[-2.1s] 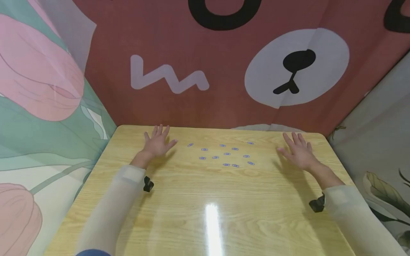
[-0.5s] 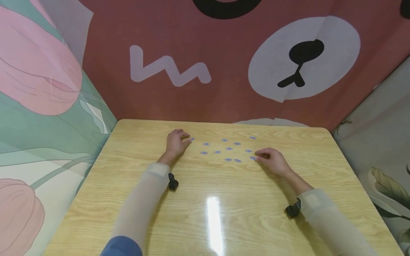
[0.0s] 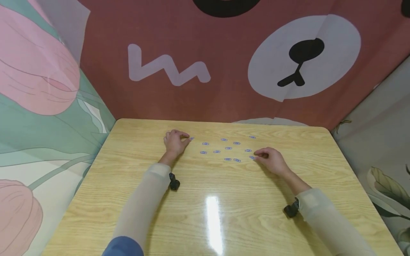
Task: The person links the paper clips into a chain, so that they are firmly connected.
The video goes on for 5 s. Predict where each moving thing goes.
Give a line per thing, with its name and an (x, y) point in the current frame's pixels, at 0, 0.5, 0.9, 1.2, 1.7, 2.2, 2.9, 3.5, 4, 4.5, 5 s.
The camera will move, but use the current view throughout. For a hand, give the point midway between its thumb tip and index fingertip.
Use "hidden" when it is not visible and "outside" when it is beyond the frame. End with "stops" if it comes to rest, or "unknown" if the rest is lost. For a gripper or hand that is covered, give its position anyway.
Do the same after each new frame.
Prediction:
blue paper clip: (191, 139) (191, 139) (191, 139) (191, 139) (190, 138) (189, 137) (188, 136) (198, 129) (209, 125) (220, 124) (223, 125)
blue paper clip: (252, 158) (252, 158) (252, 158) (252, 158) (252, 158) (254, 156) (256, 151) (255, 138) (249, 129) (234, 123) (227, 124)
left hand: (192, 138) (191, 139) (191, 139) (191, 139) (191, 139) (188, 137) (188, 135) (197, 129) (208, 124) (219, 124) (223, 125)
right hand: (256, 157) (256, 157) (256, 158) (257, 158) (257, 159) (259, 155) (260, 151) (260, 138) (252, 129) (238, 122) (230, 123)

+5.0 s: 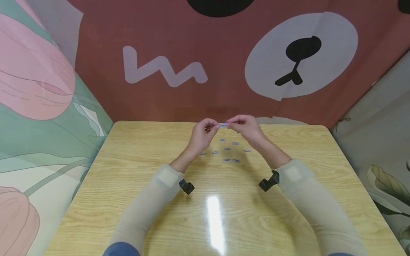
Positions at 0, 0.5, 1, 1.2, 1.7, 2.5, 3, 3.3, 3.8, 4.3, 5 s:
right hand: (228, 124) (229, 125) (230, 124) (230, 124) (230, 123) (230, 123) (229, 123) (227, 125) (241, 124) (251, 130) (255, 134)

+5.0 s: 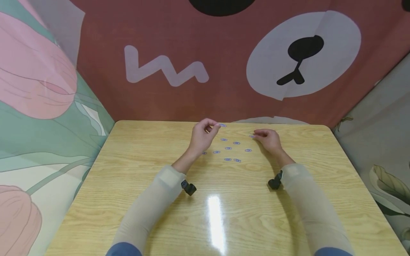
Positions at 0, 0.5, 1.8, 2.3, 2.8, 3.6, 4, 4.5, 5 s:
blue paper clip: (252, 136) (252, 136) (252, 137) (253, 131) (245, 129) (230, 124) stops
right hand: (256, 134) (256, 135) (254, 136) (254, 131) (249, 128) (235, 124) stops

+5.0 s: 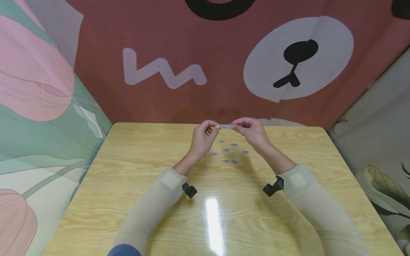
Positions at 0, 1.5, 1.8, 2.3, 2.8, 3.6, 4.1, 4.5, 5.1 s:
right hand: (233, 125) (230, 125) (229, 126) (235, 129) (247, 142) (250, 149) (249, 150) stops

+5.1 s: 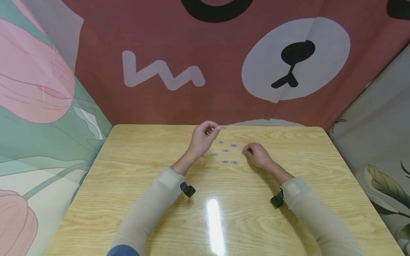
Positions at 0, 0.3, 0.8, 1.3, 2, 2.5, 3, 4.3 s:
blue paper clip: (244, 154) (244, 152) (246, 142) (241, 133) (228, 129) stops
right hand: (246, 153) (246, 151) (249, 143) (244, 133) (232, 128) (231, 128) (234, 127) (230, 126)

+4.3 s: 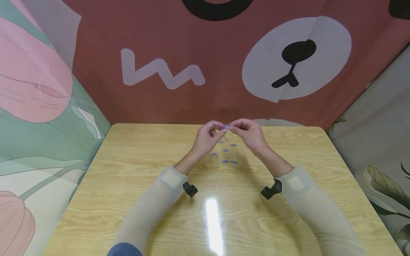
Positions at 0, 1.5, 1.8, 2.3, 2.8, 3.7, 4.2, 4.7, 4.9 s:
blue paper clip: (233, 145) (233, 145) (233, 145) (233, 145) (233, 145) (234, 144) (235, 136) (234, 130) (231, 128)
right hand: (230, 126) (237, 137) (237, 140) (236, 143) (236, 144) (236, 143) (237, 135) (237, 129) (235, 128)

